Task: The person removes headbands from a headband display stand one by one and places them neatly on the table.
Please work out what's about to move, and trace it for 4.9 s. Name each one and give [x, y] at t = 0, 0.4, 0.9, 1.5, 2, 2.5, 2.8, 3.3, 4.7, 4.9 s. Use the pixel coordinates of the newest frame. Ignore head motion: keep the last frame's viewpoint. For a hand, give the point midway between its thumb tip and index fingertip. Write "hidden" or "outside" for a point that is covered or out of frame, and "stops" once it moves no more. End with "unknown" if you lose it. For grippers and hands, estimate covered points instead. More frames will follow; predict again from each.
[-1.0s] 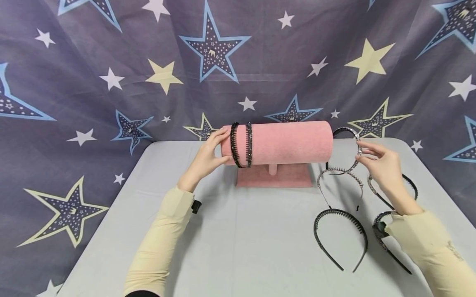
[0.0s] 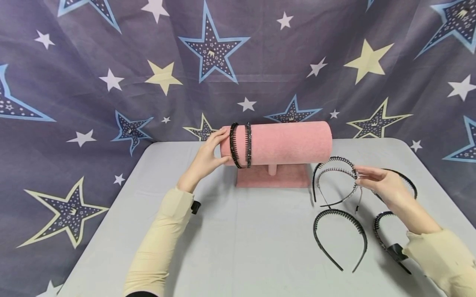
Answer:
black toothed headband with silver trim: [335, 179] [326, 187] [314, 194] [298, 201] [290, 209] [284, 217] [282, 219] [280, 222] stops
right hand: [346, 173] [339, 180] [325, 184] [312, 188] [303, 193] [295, 200] [292, 202] [290, 204] stops

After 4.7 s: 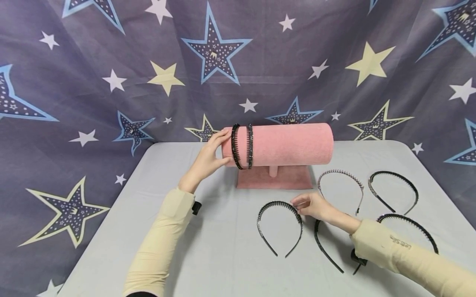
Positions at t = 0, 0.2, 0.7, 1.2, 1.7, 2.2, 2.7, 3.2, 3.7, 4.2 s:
right hand: [290, 207] [290, 204] [290, 195] [292, 179] [299, 161] [301, 147] stops

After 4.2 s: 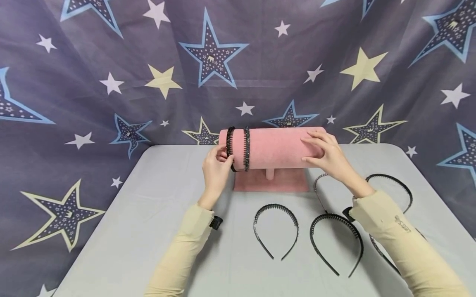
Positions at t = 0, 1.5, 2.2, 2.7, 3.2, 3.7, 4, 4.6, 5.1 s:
plain black toothed headband: [230, 149] [209, 154] [200, 165] [203, 175] [205, 186] [211, 198] [215, 203] [220, 214] [223, 219]
left hand: [225, 150] [199, 155] [183, 164] [181, 170] [182, 176] [189, 184] [193, 188] [199, 197] [202, 202]

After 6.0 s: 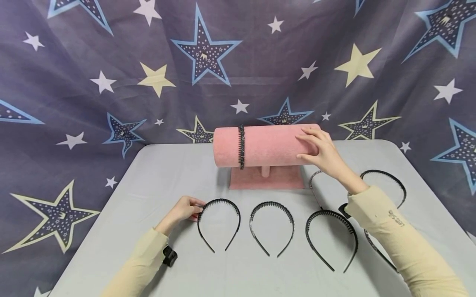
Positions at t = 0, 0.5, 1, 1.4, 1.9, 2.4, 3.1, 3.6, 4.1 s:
left hand: [199, 207] [199, 208] [203, 196] [211, 184] [222, 172] [230, 164] [239, 158] [239, 156] [233, 156]

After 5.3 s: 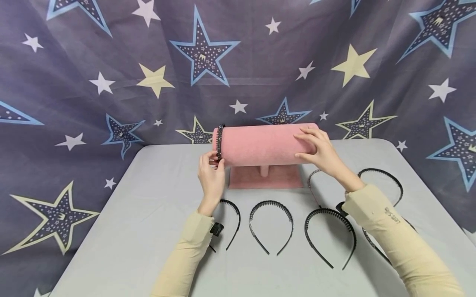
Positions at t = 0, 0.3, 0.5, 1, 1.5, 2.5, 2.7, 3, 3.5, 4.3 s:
black beaded toothed headband: [219, 146] [216, 146] [213, 146] [206, 150] [197, 154] [180, 167] [178, 173] [175, 184] [171, 199] hidden
left hand: [215, 156] [213, 156] [209, 156] [199, 159] [187, 162] [161, 170] [156, 172] [153, 178] [149, 189] unknown

